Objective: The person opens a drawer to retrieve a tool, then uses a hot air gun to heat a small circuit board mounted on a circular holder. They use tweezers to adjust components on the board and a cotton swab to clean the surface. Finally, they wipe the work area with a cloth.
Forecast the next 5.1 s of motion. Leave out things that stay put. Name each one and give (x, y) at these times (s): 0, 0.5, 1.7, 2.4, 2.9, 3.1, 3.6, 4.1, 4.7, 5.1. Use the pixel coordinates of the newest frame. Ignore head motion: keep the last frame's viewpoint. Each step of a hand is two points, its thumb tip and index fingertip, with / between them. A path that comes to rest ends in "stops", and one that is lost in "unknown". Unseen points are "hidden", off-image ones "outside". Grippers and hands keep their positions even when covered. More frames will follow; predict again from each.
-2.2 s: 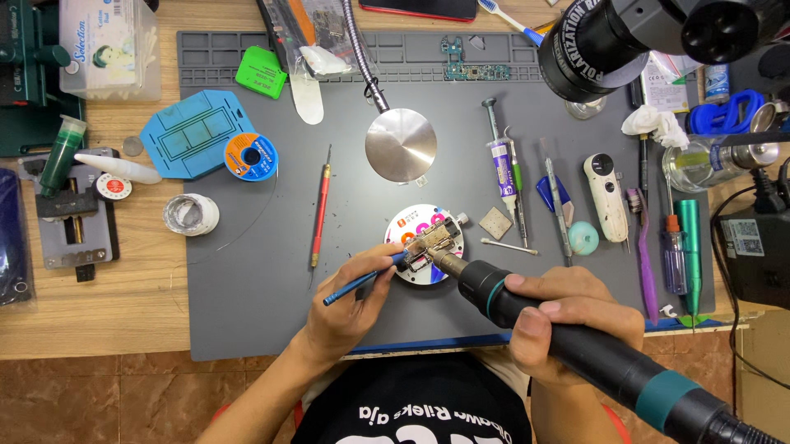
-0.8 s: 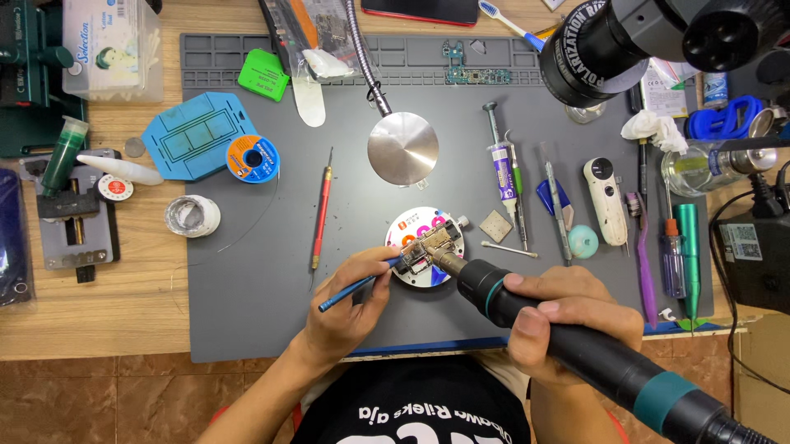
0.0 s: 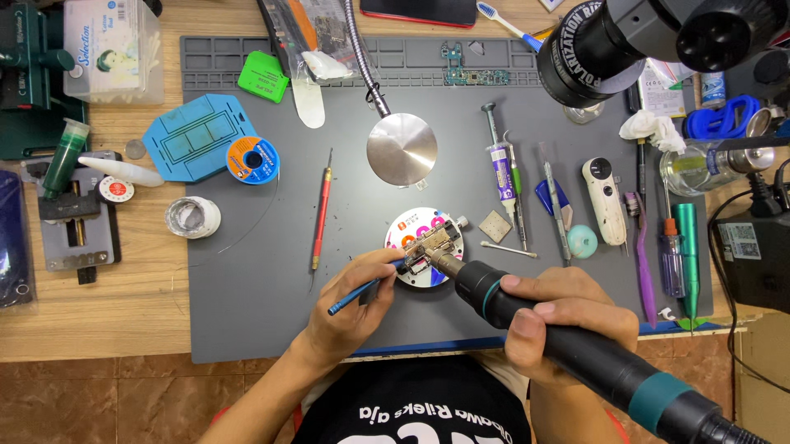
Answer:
right hand: (525, 307)/(557, 307) (529, 307)/(560, 309) (514, 311)/(545, 312) (526, 307)/(558, 309) (528, 315)/(559, 314) (532, 318)/(562, 317) (536, 319)/(566, 319) (533, 320)/(563, 320) (525, 314)/(556, 315) (519, 308)/(550, 308)

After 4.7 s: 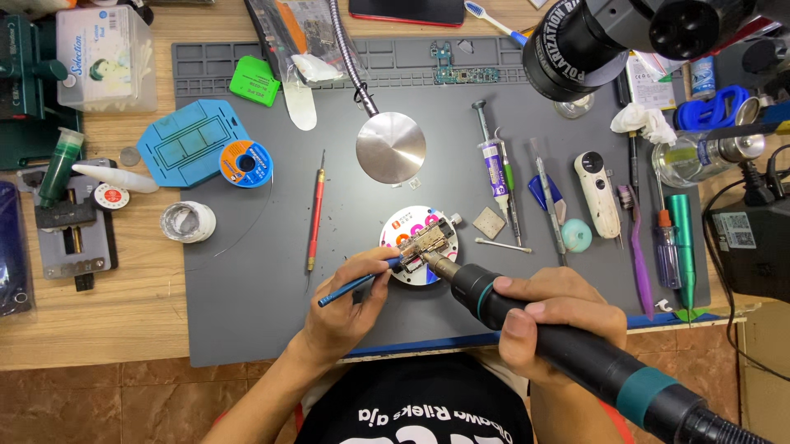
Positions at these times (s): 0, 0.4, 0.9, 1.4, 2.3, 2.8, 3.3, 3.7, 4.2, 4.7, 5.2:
black and teal hot air gun: (578, 353) (572, 348) (594, 359) (577, 352) (605, 352) (617, 363) (600, 355) (585, 350) (576, 347) (569, 348) (564, 347)
blue-handled brush: (364, 279) (364, 279) (348, 275) (364, 278) (359, 275) (365, 277) (357, 274) (367, 280) (358, 278) (348, 277) (351, 276)
left hand: (387, 281)/(384, 266) (389, 284)/(384, 267) (376, 277)/(366, 261) (385, 282)/(381, 263) (383, 281)/(379, 263) (387, 284)/(384, 264) (383, 280)/(378, 261) (388, 285)/(385, 266) (382, 284)/(375, 266) (374, 280)/(364, 266) (377, 280)/(371, 266)
right hand: (516, 307)/(547, 306) (510, 301)/(541, 300) (535, 310)/(564, 310) (515, 306)/(546, 305) (542, 309)/(572, 306) (558, 319)/(587, 319) (537, 310)/(567, 308) (525, 303)/(556, 301) (515, 303)/(546, 302) (507, 307)/(538, 305) (501, 305)/(530, 303)

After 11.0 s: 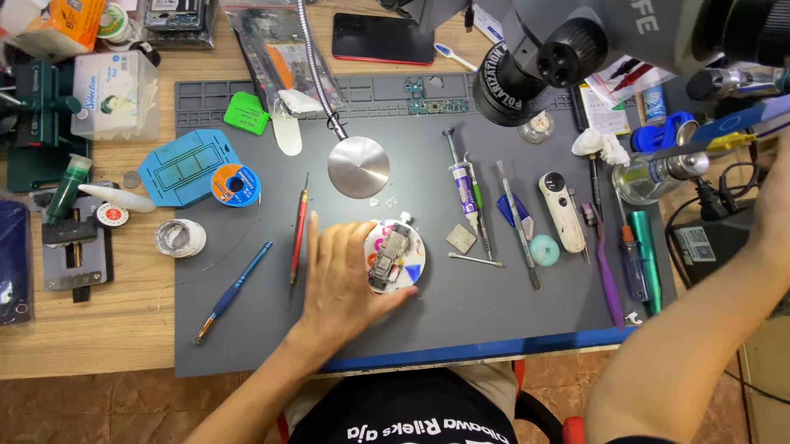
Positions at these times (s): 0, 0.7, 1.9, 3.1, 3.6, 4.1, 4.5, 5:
round white holder with circuit board: (391, 257) (381, 255) (373, 254) stops
clear plastic cotton swab box: (115, 95) (115, 95) (115, 95) (94, 85) (113, 81) (128, 93) (115, 91) (132, 98)
left hand: (411, 288)/(372, 222) (377, 309)/(357, 260) (362, 293)/(349, 228) (30, 235)/(6, 220) (42, 242)/(19, 225) (39, 244)/(18, 227) (54, 247)/(31, 238) (318, 297)/(294, 248)
right hand: (776, 151)/(756, 157) (390, 301)/(416, 234) (384, 300)/(378, 214) (118, 115)/(136, 97) (130, 94)/(128, 77) (146, 107)/(146, 86) (158, 112)/(163, 113) (583, 230)/(587, 220)

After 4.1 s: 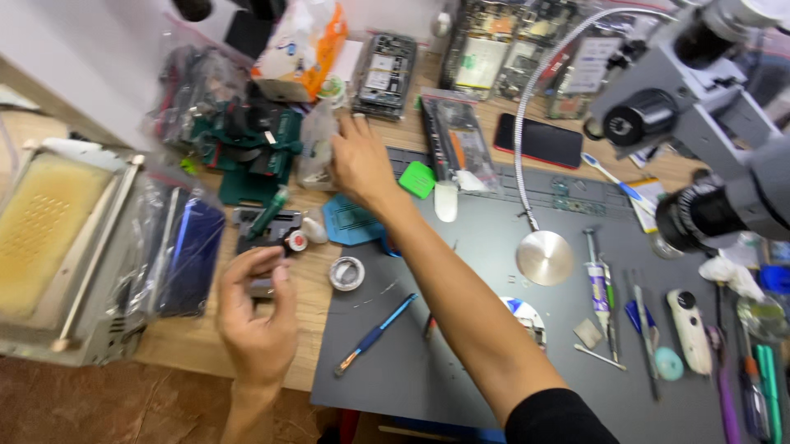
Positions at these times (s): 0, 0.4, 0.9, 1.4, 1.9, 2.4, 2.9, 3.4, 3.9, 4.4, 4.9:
cotton swab: hidden hidden hidden outside outside (539, 346) (528, 335) (518, 337) (518, 337) (524, 331) (527, 332)
left hand: (277, 268)/(270, 252) (282, 272)/(272, 261) (465, 360)/(463, 312) (511, 385)/(513, 312) (515, 371)/(506, 307) stops
right hand: (329, 157)/(333, 141) (341, 164)/(339, 164) (744, 358)/(748, 349) outside outside (544, 359)/(544, 349) (533, 353)/(533, 341) (527, 356)/(526, 343) (530, 354)/(525, 344) (534, 349)/(529, 340) (542, 341)/(537, 334)

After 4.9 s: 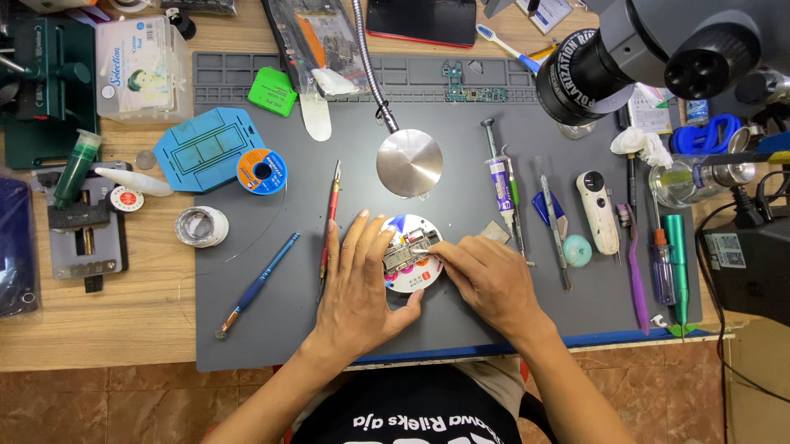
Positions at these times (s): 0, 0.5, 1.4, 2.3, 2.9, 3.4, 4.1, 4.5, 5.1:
cotton swab: (425, 250) (430, 255) (431, 258) (426, 254) (422, 251) (428, 251) (755, 181) (752, 180) (428, 265)
left hand: (419, 290)/(394, 230) (420, 290)/(394, 230) (419, 290)/(398, 229) (419, 290)/(397, 228) (425, 290)/(393, 226) (421, 291)/(393, 227) (415, 292)/(390, 225) (418, 290)/(398, 226) (407, 301)/(398, 234)
right hand: (440, 256)/(435, 250) (443, 270)/(436, 263) (445, 272)/(438, 263) (452, 252)/(434, 252) (450, 245)/(430, 246) (453, 245)/(440, 250) (760, 183)/(757, 179) (764, 187)/(764, 194) (454, 265)/(439, 266)

